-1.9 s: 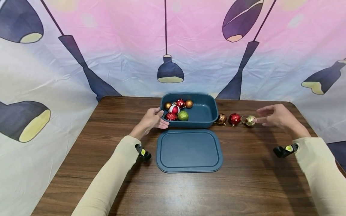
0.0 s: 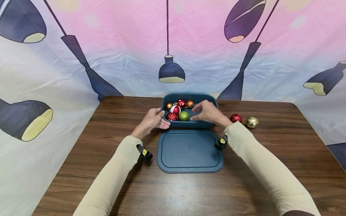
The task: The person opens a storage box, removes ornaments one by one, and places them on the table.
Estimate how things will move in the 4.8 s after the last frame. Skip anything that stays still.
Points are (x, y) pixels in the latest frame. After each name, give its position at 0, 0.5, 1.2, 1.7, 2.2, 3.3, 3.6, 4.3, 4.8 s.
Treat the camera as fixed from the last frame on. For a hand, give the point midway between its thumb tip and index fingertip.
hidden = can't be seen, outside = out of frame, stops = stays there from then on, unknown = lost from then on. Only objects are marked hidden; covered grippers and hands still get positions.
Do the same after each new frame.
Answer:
green glitter ball ornament: (184, 116) (184, 116) (184, 116) (189, 113) (194, 109) (221, 111) (228, 115) (230, 126) (229, 130)
right hand: (187, 115) (181, 116) (180, 116) (184, 112) (191, 109) (218, 110) (224, 115) (228, 126) (227, 130)

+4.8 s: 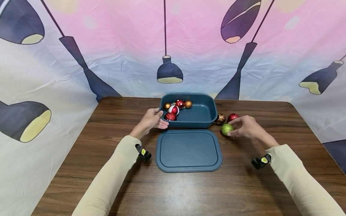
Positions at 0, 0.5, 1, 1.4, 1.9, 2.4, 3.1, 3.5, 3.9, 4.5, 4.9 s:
large red textured ball ornament: (170, 117) (170, 117) (170, 117) (170, 117) (170, 117) (170, 117) (170, 117) (170, 116) (170, 116) (171, 115) (178, 108)
right hand: (225, 129) (225, 129) (225, 128) (224, 120) (206, 110) (184, 112) (169, 116) (166, 118) (166, 117) (167, 114) (174, 107)

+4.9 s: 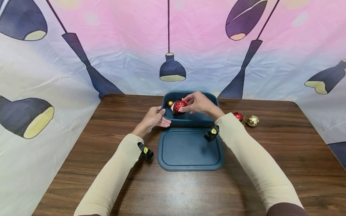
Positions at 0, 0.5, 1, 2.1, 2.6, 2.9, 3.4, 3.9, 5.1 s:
large red textured ball ornament: (180, 107) (200, 101) (226, 106) (247, 129) stops
right hand: (177, 105) (197, 99) (223, 104) (246, 128) (245, 130) (245, 131) (248, 124) (231, 109) (190, 104)

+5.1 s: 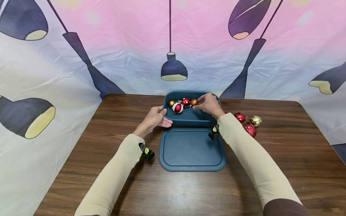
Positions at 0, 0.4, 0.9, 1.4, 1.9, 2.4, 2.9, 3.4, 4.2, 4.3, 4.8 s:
small orange ball ornament: (195, 102) (194, 102) (195, 103) (197, 102) (204, 97) (219, 95) (240, 101) (260, 119) (263, 133) stops
right hand: (191, 104) (190, 102) (191, 102) (194, 102) (201, 97) (215, 95) (235, 102) (257, 119) (262, 134) stops

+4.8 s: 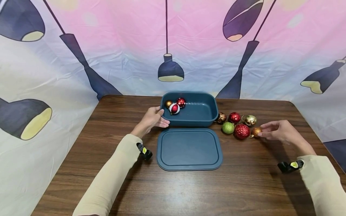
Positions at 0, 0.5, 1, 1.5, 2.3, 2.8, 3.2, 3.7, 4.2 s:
red and white ball ornament: (175, 109) (175, 109) (175, 109) (175, 109) (174, 108) (173, 109) (174, 109) (177, 106) (187, 100)
right hand: (257, 131) (251, 113) (212, 105) (182, 109) (171, 108) (169, 108) (170, 108) (173, 105) (182, 100)

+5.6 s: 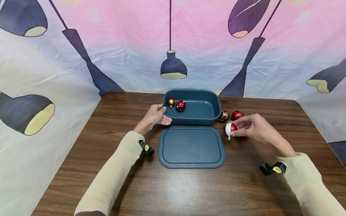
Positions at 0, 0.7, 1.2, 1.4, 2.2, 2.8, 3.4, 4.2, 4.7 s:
red and white ball ornament: (231, 129) (232, 140) (232, 141) (232, 141) (233, 143) (233, 143) hidden hidden hidden
small shiny red ball ornament: (181, 106) (181, 106) (181, 106) (181, 106) (181, 106) (181, 106) (181, 105) (182, 104) (186, 99)
right hand: (229, 131) (228, 142) (229, 141) (230, 139) (215, 121) (189, 110) (178, 105) (177, 104) (181, 100)

